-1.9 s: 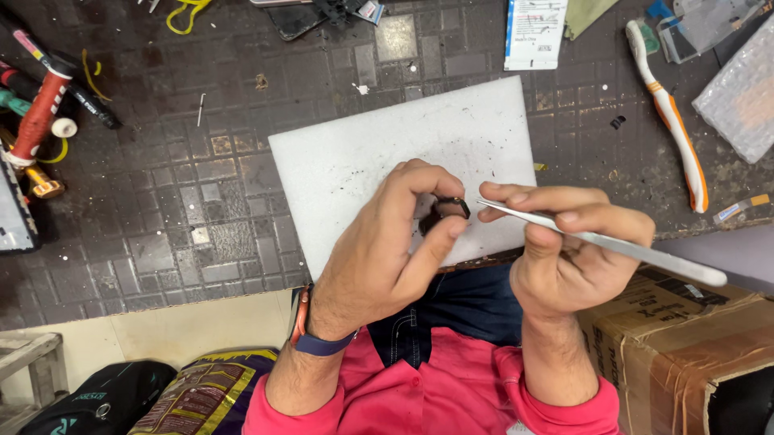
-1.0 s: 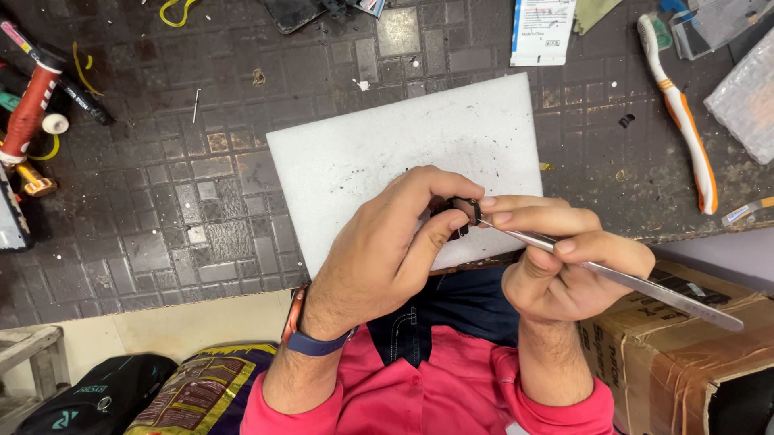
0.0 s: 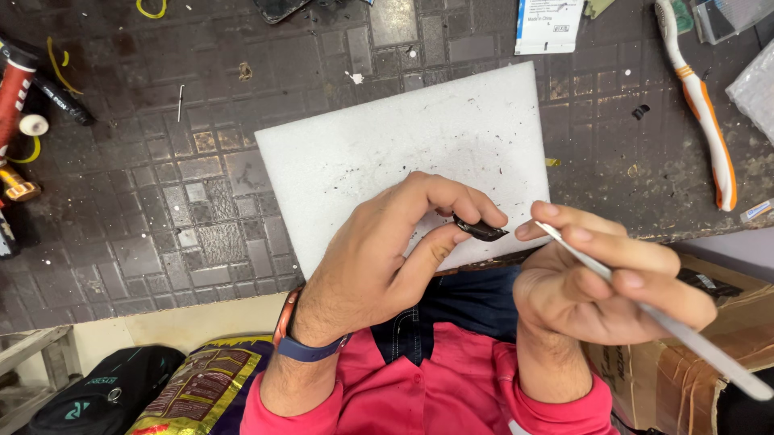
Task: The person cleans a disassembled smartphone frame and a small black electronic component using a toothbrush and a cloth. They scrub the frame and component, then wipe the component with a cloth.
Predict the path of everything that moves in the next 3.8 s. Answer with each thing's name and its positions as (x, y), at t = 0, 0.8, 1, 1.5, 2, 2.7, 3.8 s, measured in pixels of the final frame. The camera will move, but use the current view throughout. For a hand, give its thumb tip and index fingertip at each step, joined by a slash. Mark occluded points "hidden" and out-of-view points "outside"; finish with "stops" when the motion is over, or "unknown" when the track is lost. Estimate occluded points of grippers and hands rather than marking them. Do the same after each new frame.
small black electronic component: (480, 228) (493, 207) (493, 209) (496, 200) (503, 202) (502, 202) (497, 196)
steel tweezers: (651, 309) (618, 299) (623, 294) (641, 284) (679, 289) (659, 289) (629, 277)
left hand: (457, 234)/(464, 214) (470, 224)/(456, 210) (468, 226)/(454, 213) (472, 226)/(457, 214) stops
right hand: (592, 280)/(632, 269) (542, 262)/(573, 245) (544, 260)/(575, 242) (544, 250)/(568, 228) (573, 250)/(596, 228) (549, 249)/(575, 229) (531, 247)/(564, 226)

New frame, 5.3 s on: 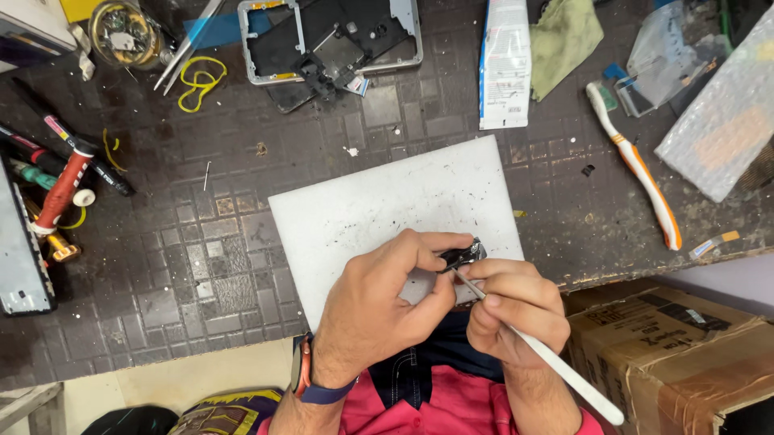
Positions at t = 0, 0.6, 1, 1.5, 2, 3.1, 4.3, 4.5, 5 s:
small black electronic component: (463, 255) (460, 255) (459, 260) (462, 255) (457, 242) (452, 234) (462, 231) stops
steel tweezers: (538, 347) (543, 332) (633, 166) (557, 141) (524, 168) stops
orange and white toothbrush: (637, 167) (637, 167) (637, 167) (637, 167) (617, 114) (496, 291) (377, 404) (368, 400) (383, 398)
left hand: (449, 273)/(429, 266) (447, 278)/(431, 268) (445, 278)/(429, 268) (451, 273)/(432, 264) (444, 265)/(425, 256) (436, 248)/(419, 236) (450, 261)/(439, 244) stops
right hand: (474, 301)/(497, 289) (482, 301)/(507, 285) (607, 160)/(583, 187) (539, 136)/(570, 142) (671, 87)/(663, 137) (502, 291)/(501, 262) (330, 413)/(344, 354) (335, 408)/(340, 357) (332, 405)/(342, 354)

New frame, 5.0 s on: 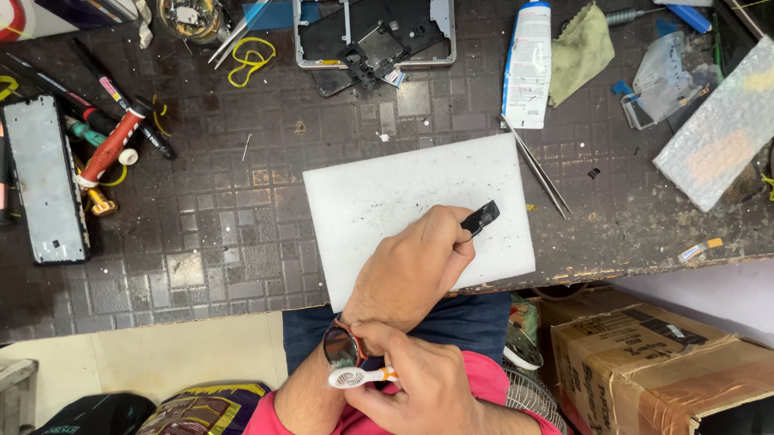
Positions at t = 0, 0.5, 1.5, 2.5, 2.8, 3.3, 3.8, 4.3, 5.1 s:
orange and white toothbrush: (393, 375) (390, 375) (489, 271) (486, 248) (475, 261) (511, 269) (521, 276) hidden hidden
left hand: (470, 244)/(460, 225) (469, 243)/(458, 226) (470, 237)/(457, 223) (462, 236)/(448, 186) (460, 236)/(446, 189) (464, 232)/(456, 182) (467, 241)/(472, 214) (461, 239)/(465, 217) (458, 244)/(464, 224)
right hand: (347, 374)/(362, 325) (346, 381)/(369, 327) (486, 287)/(496, 237) (483, 284)/(492, 230) (482, 284)/(490, 231) (478, 262)/(508, 228) (483, 270)/(519, 230) (568, 306)/(608, 273) (548, 301)/(581, 264)

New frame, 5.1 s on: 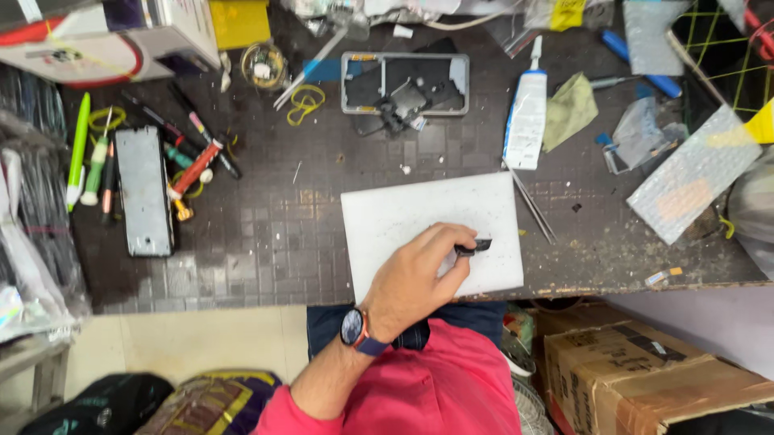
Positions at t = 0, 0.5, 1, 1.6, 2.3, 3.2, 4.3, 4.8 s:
small black electronic component: (474, 247) (484, 271) (485, 239) (486, 234) (476, 228) (480, 253) (483, 260) (483, 247)
orange and white toothbrush: hidden hidden hidden (495, 286) (522, 290) (526, 273) stops
left hand: (464, 259)/(470, 244) (476, 280)/(479, 264) (470, 254)/(475, 235) (474, 247)/(474, 234) (461, 232)/(465, 209) (477, 255)/(487, 227) (485, 273)/(499, 238) (484, 261)/(494, 227)
right hand: (538, 313)/(566, 284) (533, 300)/(560, 271) (541, 302)/(566, 270) (492, 297)/(504, 264) (514, 294)/(537, 259) (506, 271)/(503, 261) (496, 267)/(494, 267) (500, 263)/(494, 267)

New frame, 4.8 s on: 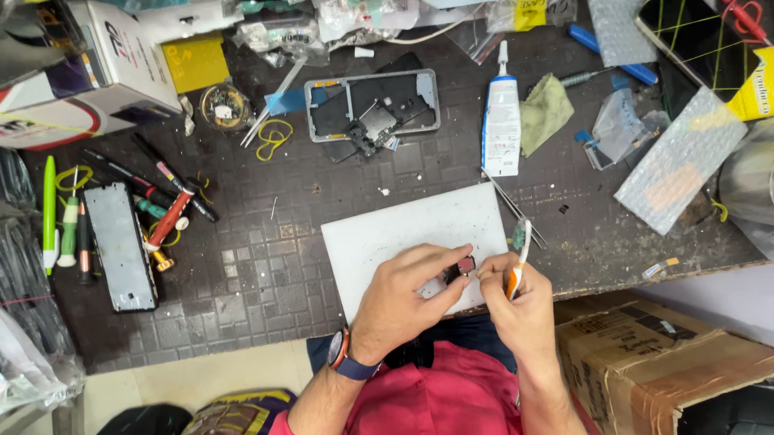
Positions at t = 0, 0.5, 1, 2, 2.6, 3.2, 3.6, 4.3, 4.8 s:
small black electronic component: (461, 268) (465, 247) (463, 235) (455, 283) (452, 261) (455, 269) (454, 273) (450, 264) (445, 266)
orange and white toothbrush: (515, 275) (517, 273) (528, 278) (493, 281) (484, 298) (619, 183) (626, 180) stops
light green cloth: (545, 112) (545, 112) (545, 112) (545, 112) (545, 112) (545, 112) (543, 121) (500, 249) (464, 268)
left hand: (466, 279)/(472, 243) (459, 268)/(463, 240) (458, 269)/(468, 234) (420, 292)/(422, 258) (420, 286)/(433, 249) (431, 281)/(433, 262) (426, 275)/(426, 268) (433, 271)/(431, 249) (444, 268)/(436, 257)
right hand: (486, 271)/(480, 275) (487, 270)/(481, 273) (492, 264)/(485, 268) (460, 281)/(470, 269) (466, 296)/(468, 270) (608, 204)/(636, 171) (548, 144)/(555, 139) (520, 253)/(529, 251) (464, 284)/(465, 272)

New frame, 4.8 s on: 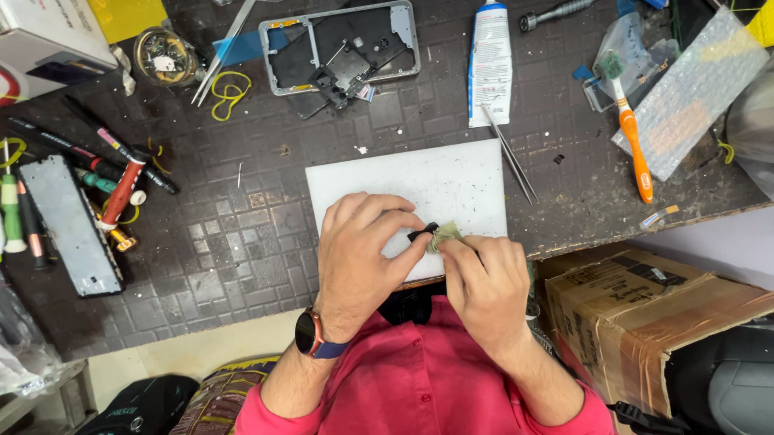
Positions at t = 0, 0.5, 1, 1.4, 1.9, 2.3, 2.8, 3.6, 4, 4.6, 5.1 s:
small black electronic component: (424, 234) (423, 229) (430, 228) (430, 222) (433, 225) (434, 227) (436, 225) (438, 226) (431, 225) stops
light green cloth: (445, 236) (443, 234) (452, 230) (454, 226) (454, 235) (455, 239) (454, 233) (461, 243) (449, 233) (443, 238) (441, 238)
right hand: (448, 251)/(448, 239) (446, 251)/(447, 241) (458, 245)/(463, 234) (455, 241)/(455, 229) (448, 247)/(449, 235) (443, 249)/(444, 238) (447, 248)/(448, 239) (465, 254)/(468, 245) (453, 248)/(456, 237) (444, 251)/(448, 242) (442, 253)/(444, 242)

